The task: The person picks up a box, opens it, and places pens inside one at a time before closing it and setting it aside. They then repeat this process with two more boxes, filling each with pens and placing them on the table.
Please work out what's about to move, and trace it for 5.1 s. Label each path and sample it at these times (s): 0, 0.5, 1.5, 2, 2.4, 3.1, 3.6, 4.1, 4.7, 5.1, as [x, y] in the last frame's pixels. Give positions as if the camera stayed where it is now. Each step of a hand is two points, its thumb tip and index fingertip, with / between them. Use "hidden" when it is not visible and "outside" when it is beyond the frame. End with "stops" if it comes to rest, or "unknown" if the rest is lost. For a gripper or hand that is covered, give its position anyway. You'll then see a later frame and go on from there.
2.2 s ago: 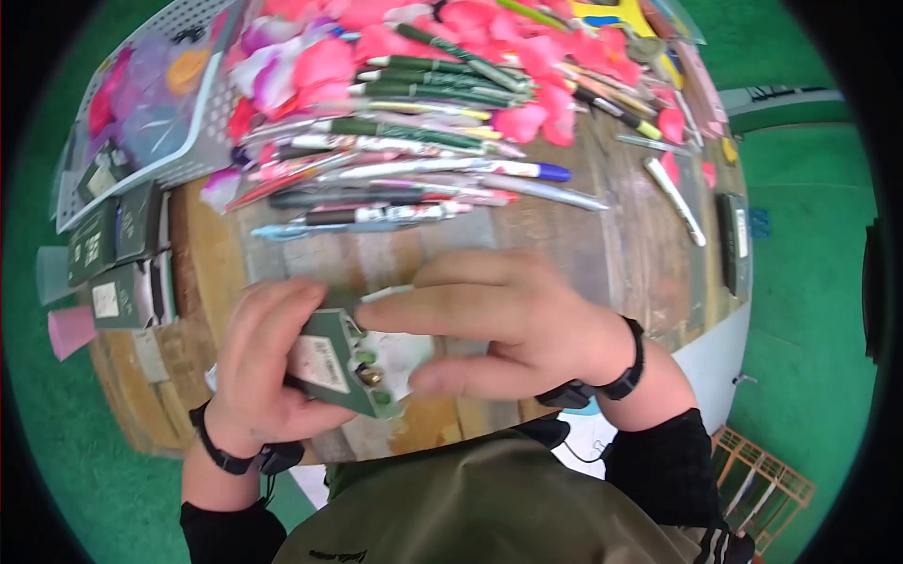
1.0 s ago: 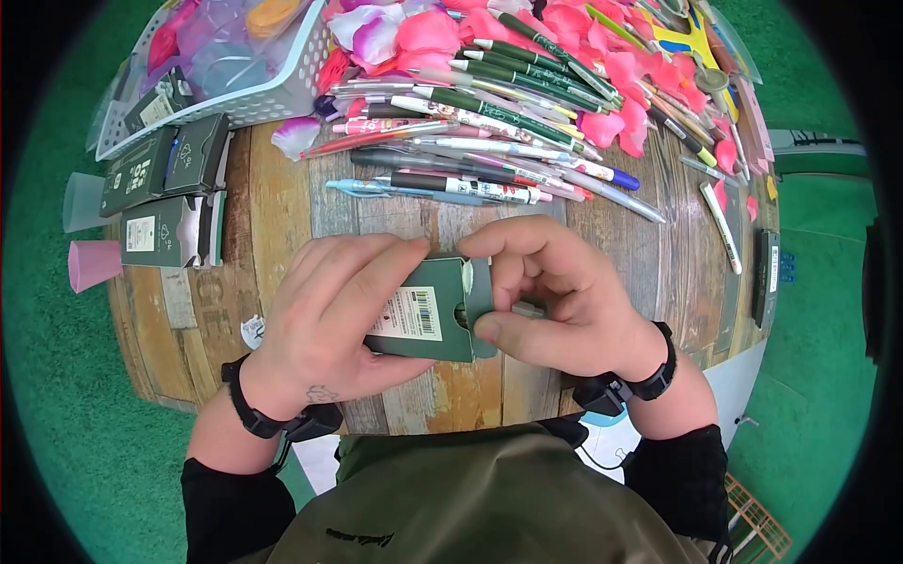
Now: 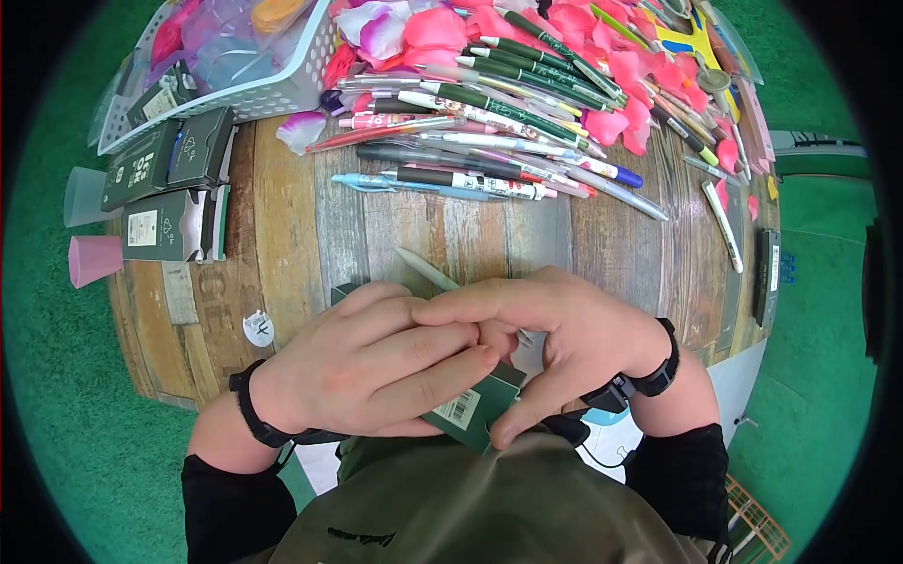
dark green pen box with barcode label: [459, 398] [444, 334] [768, 269] [773, 251] [777, 265] stops
dark green pen box with 'ok' drawing and cream label: [140, 166] [140, 166] [140, 166] [140, 166] [140, 166] [145, 154] [355, 249] [488, 228] [458, 257] [450, 254]
white translucent pen: [440, 278] [440, 278] [509, 275] [486, 265] [467, 251] stops
left hand: [449, 421]/[474, 354] [440, 362]/[451, 285] [420, 312]/[451, 299] [402, 280]/[419, 264] [295, 254]/[300, 231] [109, 199]/[116, 153] [275, 277]/[317, 179] [437, 262]/[481, 162] [421, 273]/[443, 185] [412, 262]/[434, 177]
right hand: [500, 434]/[418, 312] [477, 359]/[443, 263] [786, 300]/[791, 294] [766, 269]/[790, 245] [549, 385]/[534, 351] [529, 317]/[494, 303] [543, 304]/[517, 229] [566, 255]/[549, 179] [555, 264]/[556, 250] [543, 270]/[542, 245]

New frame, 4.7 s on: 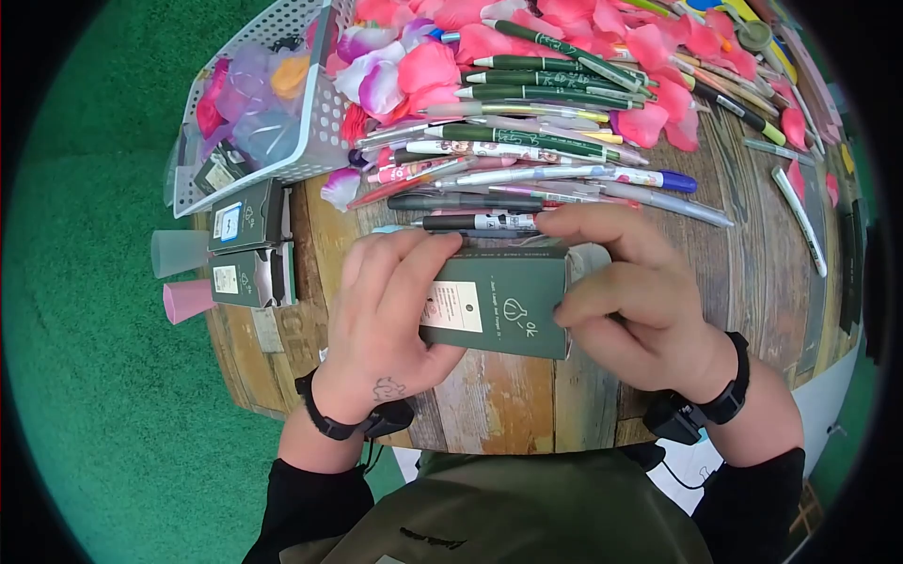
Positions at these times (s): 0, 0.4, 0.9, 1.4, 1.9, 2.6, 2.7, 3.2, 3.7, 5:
dark green pen box with 'ok' drawing and cream label: [483, 302] [477, 296] [480, 312] [398, 234] [391, 222] [405, 219] [404, 222] [449, 259] [472, 276] [423, 223]
white translucent pen: [488, 297] [488, 297] [488, 297] [488, 297] [488, 297] [490, 273] [510, 212] [549, 285] hidden hidden
white patterned pen with black grip: [483, 221] [483, 221] [483, 221] [483, 221] [483, 221] [483, 221] [483, 221] hidden hidden [589, 138]
left hand: [454, 316]/[451, 237] [446, 306]/[441, 231] [442, 314]/[437, 240] [397, 272]/[353, 200] [389, 258]/[341, 190] [389, 254]/[350, 189] [390, 254]/[350, 191] [416, 277]/[390, 206] [437, 289]/[415, 216] [406, 266]/[368, 190]
right hand: [573, 310]/[562, 300] [566, 314]/[554, 292] [562, 371]/[527, 237] [584, 300]/[582, 206] [580, 271]/[564, 238] [601, 276]/[595, 258] [629, 227]/[618, 215] [596, 286]/[582, 256] [571, 307]/[554, 296] [700, 160]/[658, 119]

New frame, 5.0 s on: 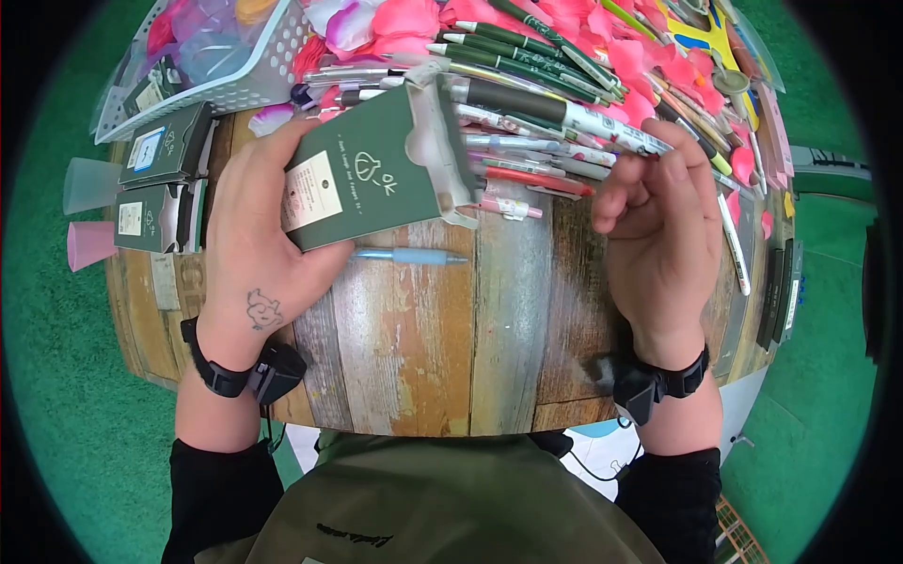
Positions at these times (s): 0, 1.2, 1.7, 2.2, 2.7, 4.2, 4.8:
dark green pen box with 'ok' drawing and cream label: [363, 169] [380, 183] [383, 184] stops
white patterned pen with black grip: [567, 114] [530, 158] [446, 187] [448, 182] [454, 174] [461, 164] [467, 164]
left hand: [332, 215]/[314, 120] [330, 224]/[335, 130] [334, 226]/[335, 136] [336, 229]/[339, 138] [337, 232]/[332, 138] [331, 232]/[343, 135] [333, 229]/[341, 136]
right hand: [670, 159]/[635, 116] [637, 174]/[618, 140] [521, 240]/[518, 210] [517, 241]/[516, 209] [513, 244]/[511, 211] [511, 246]/[507, 217] [506, 251]/[503, 220]

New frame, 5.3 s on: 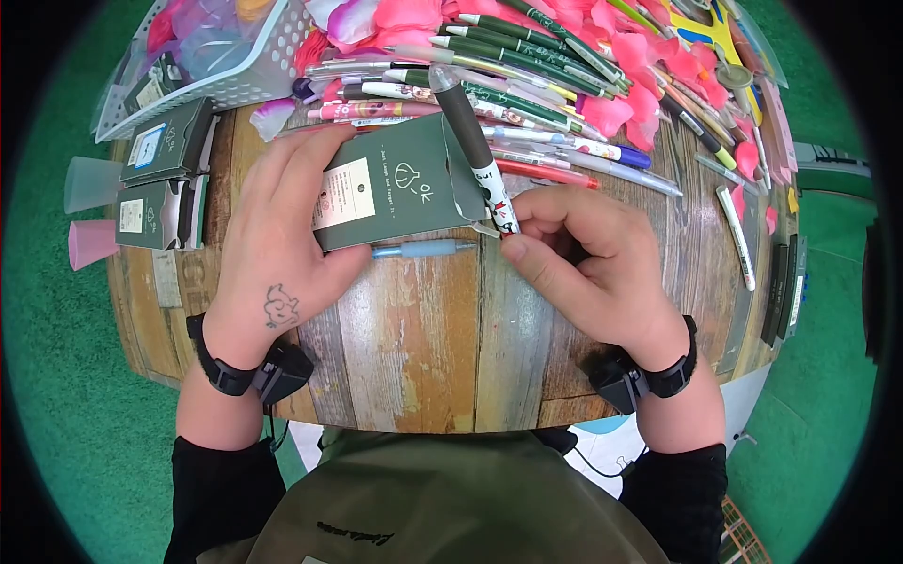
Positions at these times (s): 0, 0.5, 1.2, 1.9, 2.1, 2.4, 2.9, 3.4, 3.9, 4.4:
dark green pen box with 'ok' drawing and cream label: [394, 182] [394, 181] [396, 180] [391, 180] [381, 178] [329, 173] [370, 196] [393, 197] [402, 216] [382, 193]
white patterned pen with black grip: [481, 158] [486, 161] [476, 227] [439, 241] [479, 205] [489, 179] [594, 228] [560, 232] [547, 250] [504, 250]
left hand: [345, 227]/[350, 127] [343, 227]/[352, 127] [343, 227]/[352, 129] [348, 227]/[347, 132] [352, 219]/[339, 124] [312, 219]/[296, 115] [353, 216]/[326, 128] [334, 214]/[343, 127] [335, 230]/[359, 145] [357, 231]/[327, 132]
right hand: [512, 250]/[507, 217] [507, 257]/[505, 219] [505, 267]/[502, 241] [533, 229]/[517, 190] [538, 228]/[529, 200] [543, 227]/[554, 186] [598, 231]/[549, 180] [551, 246]/[544, 208] [541, 265]/[526, 240] [544, 408]/[557, 243]

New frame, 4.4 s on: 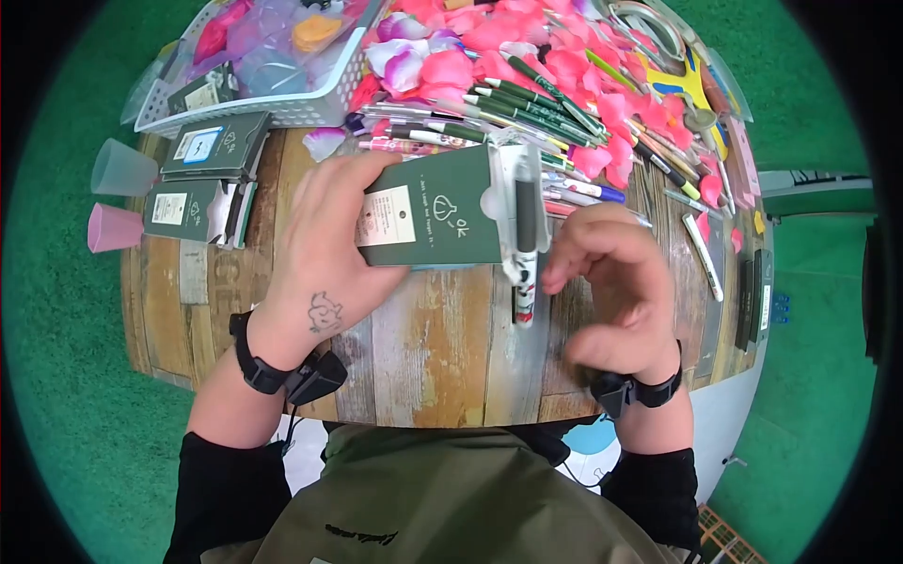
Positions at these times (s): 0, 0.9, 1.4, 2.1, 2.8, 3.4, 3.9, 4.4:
dark green pen box with 'ok' drawing and cream label: [429, 210] [402, 227] [373, 171] [398, 193] [380, 186] [422, 216] [424, 214] [433, 219]
white patterned pen with black grip: [525, 243] [440, 225] [408, 219] [401, 224] [394, 229] hidden hidden hidden
pink pen: [505, 226] [505, 226] [505, 226] [505, 226] [505, 226] [574, 211] [592, 199] [599, 201]
left hand: [402, 240]/[396, 159] [423, 247]/[382, 150] [390, 216]/[332, 122] [412, 225]/[371, 140] [412, 243]/[367, 143] [404, 236]/[393, 154] [382, 222]/[385, 148] [399, 235]/[399, 157]
right hand: [552, 360]/[557, 239] [530, 279]/[515, 241] [413, 299]/[409, 286] [541, 180]/[537, 101] [537, 219]/[537, 194] [618, 201]/[607, 198] [651, 205]/[653, 180] [625, 219]/[634, 206]

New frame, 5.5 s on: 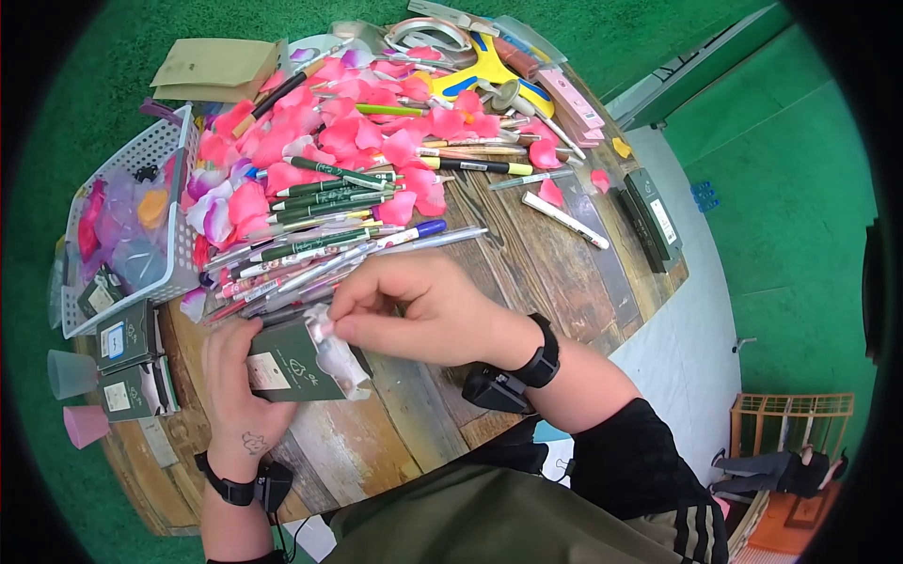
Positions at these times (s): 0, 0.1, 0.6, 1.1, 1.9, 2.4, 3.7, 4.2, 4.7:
dark green pen box with 'ok' drawing and cream label: [296, 362] [304, 369] [253, 399] [249, 393] [241, 380] [241, 379] [666, 215] [656, 220] [674, 280]
pink pen: [326, 329] [318, 338] [292, 368] hidden hidden hidden hidden hidden hidden
left hand: [297, 375]/[257, 321] [301, 378]/[265, 326] [304, 379]/[256, 330] [299, 373]/[256, 325] [295, 377]/[268, 320] [304, 382]/[273, 321] [304, 375]/[279, 326] [303, 369]/[289, 337] [124, 367]/[121, 349]
right hand: [343, 338]/[335, 314] [339, 346]/[339, 324] [343, 347]/[334, 325] [357, 415]/[293, 300] [338, 361]/[296, 296] [316, 383]/[287, 278] [655, 233]/[669, 205] [660, 239]/[678, 209] [445, 313]/[437, 290]

